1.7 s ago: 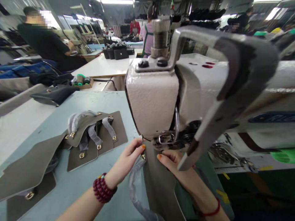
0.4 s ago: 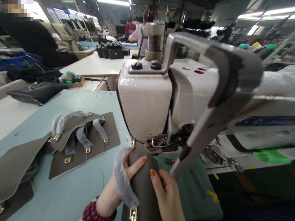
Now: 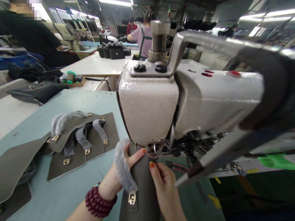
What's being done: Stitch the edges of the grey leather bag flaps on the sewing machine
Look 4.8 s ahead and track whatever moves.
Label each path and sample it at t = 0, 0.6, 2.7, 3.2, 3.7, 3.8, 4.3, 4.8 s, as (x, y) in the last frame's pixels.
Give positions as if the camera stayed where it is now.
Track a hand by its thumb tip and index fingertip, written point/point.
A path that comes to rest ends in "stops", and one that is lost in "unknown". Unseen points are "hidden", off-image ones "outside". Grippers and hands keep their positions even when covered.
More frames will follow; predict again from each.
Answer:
grey leather bag flap with wrapped handle: (141, 178) (135, 168) (132, 148) (132, 151) (134, 160) (139, 165) (137, 161) (139, 158)
left hand: (145, 148)/(147, 141) (145, 145)/(145, 132) unknown
right hand: (152, 163)/(152, 179) (150, 160)/(146, 171) (147, 152)/(141, 159) (144, 158)/(139, 157) (147, 157)/(148, 171) (149, 158)/(150, 169) (147, 159)/(147, 169) (149, 155)/(148, 166)

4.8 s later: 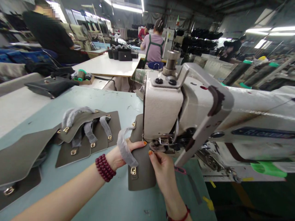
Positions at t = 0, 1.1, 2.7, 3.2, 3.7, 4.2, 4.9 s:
grey leather bag flap with wrapped handle: (141, 153) (144, 160) (139, 150) (138, 153) (138, 153) (139, 154) (134, 148)
right hand: (151, 151)/(149, 162) (159, 151)/(158, 160) (151, 161)/(148, 170) (151, 166)/(149, 180) (155, 165)/(149, 179) (153, 166)/(150, 180) (150, 153)/(148, 163)

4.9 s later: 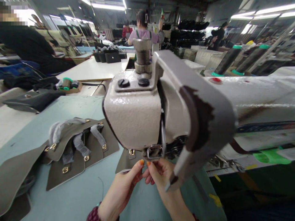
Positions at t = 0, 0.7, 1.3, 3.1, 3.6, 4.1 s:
grey leather bag flap with wrapped handle: (129, 157) (126, 153) (119, 160) (112, 169) (111, 157) (115, 152)
left hand: (144, 162)/(145, 177) (140, 153)/(137, 167) (148, 161)/(150, 161) (139, 166)/(138, 154) unknown
right hand: (147, 160)/(146, 170) (148, 164)/(145, 166) (153, 170)/(151, 175) (151, 173)/(145, 186) (149, 159)/(142, 173) (148, 152)/(141, 165)

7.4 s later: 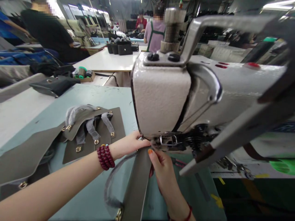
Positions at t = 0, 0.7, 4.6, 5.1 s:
grey leather bag flap with wrapped handle: (136, 184) (146, 179) (119, 160) (119, 160)
grey leather bag flap with wrapped handle: (112, 124) (112, 124) (123, 172) (132, 133)
right hand: (151, 150)/(149, 162) (155, 167)/(165, 184) outside/(141, 211) (152, 154)/(147, 167)

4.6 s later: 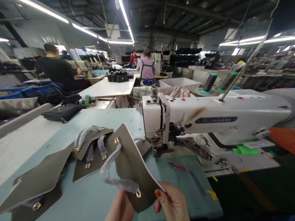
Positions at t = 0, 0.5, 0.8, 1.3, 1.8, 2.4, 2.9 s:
grey leather bag flap with wrapped handle: (133, 169) (136, 141) (139, 139) (139, 140) (139, 140) (138, 139) (135, 139)
left hand: (125, 184)/(134, 177) (136, 143)/(135, 140) (140, 137)/(140, 135) (140, 141)/(140, 139) (142, 149)/(140, 153) (142, 147)/(137, 153) (140, 150)/(135, 158)
right hand: (157, 191)/(149, 195) (152, 155)/(149, 168) (153, 151)/(149, 162) (153, 152)/(148, 162) (153, 152)/(149, 162) (150, 150)/(143, 163) (149, 150)/(143, 162)

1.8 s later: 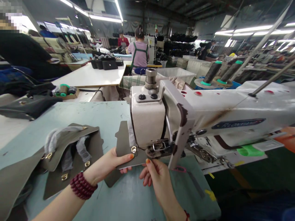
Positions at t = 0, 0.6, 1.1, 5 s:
grey leather bag flap with wrapped handle: (130, 145) (128, 144) (125, 145) (132, 171)
left hand: (135, 155)/(133, 160) (135, 153)/(128, 160) (132, 156)/(126, 166) unknown
right hand: (149, 158)/(143, 169) (144, 155)/(136, 171) (144, 154)/(136, 171) (159, 168)/(153, 164)

